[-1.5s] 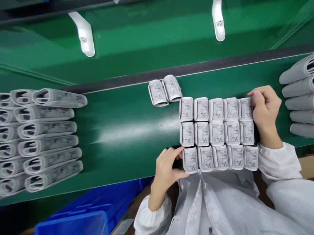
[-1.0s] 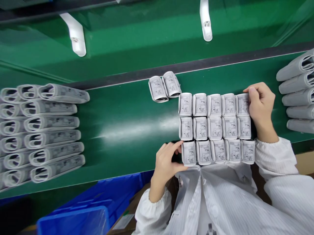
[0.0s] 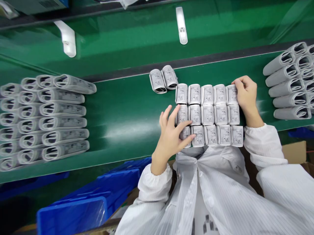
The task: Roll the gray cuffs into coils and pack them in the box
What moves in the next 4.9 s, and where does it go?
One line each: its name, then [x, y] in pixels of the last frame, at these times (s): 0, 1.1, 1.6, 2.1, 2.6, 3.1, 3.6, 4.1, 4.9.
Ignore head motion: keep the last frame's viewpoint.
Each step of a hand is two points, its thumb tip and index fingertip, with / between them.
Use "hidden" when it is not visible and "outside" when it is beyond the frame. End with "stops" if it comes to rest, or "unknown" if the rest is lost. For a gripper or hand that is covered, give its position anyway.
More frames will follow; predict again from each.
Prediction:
batch of fifteen rolled gray cuffs: [208, 115] [207, 115] [207, 115] [206, 115] [207, 114] [206, 117] [197, 114] [203, 116] [207, 108]
left hand: [194, 135]/[192, 122] [190, 147]/[182, 145] [172, 133]/[169, 137] [180, 134]/[176, 128] [187, 137]/[180, 127] [191, 145]/[184, 136] [180, 125]/[176, 128] [175, 102]/[168, 92] [184, 99]/[183, 88]
right hand: [235, 78]/[233, 86] [231, 78]/[232, 86] [231, 77]/[232, 86] [233, 78]/[232, 85] [229, 91]/[232, 87] [227, 121]/[236, 112] [214, 101]/[215, 82] [219, 116]/[224, 109] [219, 112]/[225, 88]

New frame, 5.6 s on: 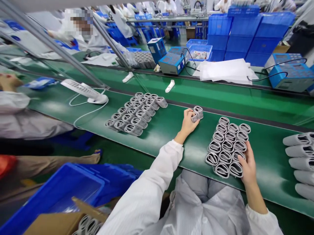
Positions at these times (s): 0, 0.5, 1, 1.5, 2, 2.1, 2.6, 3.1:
batch of fifteen rolled gray cuffs: [228, 147] [228, 146] [222, 147] [217, 144] [217, 143] [217, 143] [221, 141] [220, 136]
left hand: [198, 120]/[194, 117] [195, 119]/[193, 112] [214, 153]/[215, 134] [221, 169]/[225, 145] [210, 159]/[226, 145] [210, 160]/[228, 145] [212, 155]/[230, 146] [210, 148]/[224, 135]
right hand: [237, 154]/[246, 141] [238, 154]/[247, 141] [230, 155]/[237, 144] [234, 154]/[234, 147] [231, 154]/[234, 149] [231, 154]/[234, 148] [231, 153]/[236, 148] [228, 153]/[235, 149]

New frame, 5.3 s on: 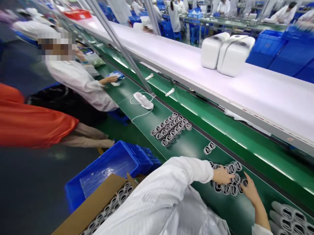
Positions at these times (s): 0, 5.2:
right hand: [240, 183]/[243, 172] [184, 120]/[187, 124]

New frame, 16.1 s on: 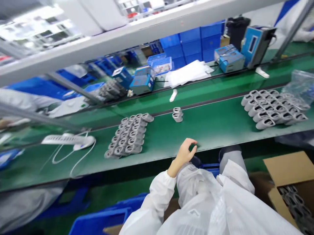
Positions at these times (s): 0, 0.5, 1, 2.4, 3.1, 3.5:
cluster of rolled gray cuffs: [261, 108] [261, 108] [261, 108] [261, 108] [256, 111] [229, 123]
left hand: [195, 146]/[197, 144] [197, 133]/[198, 130] [185, 113]/[180, 107] [244, 128]/[244, 120] [260, 123]/[262, 116] [226, 139]/[229, 131]

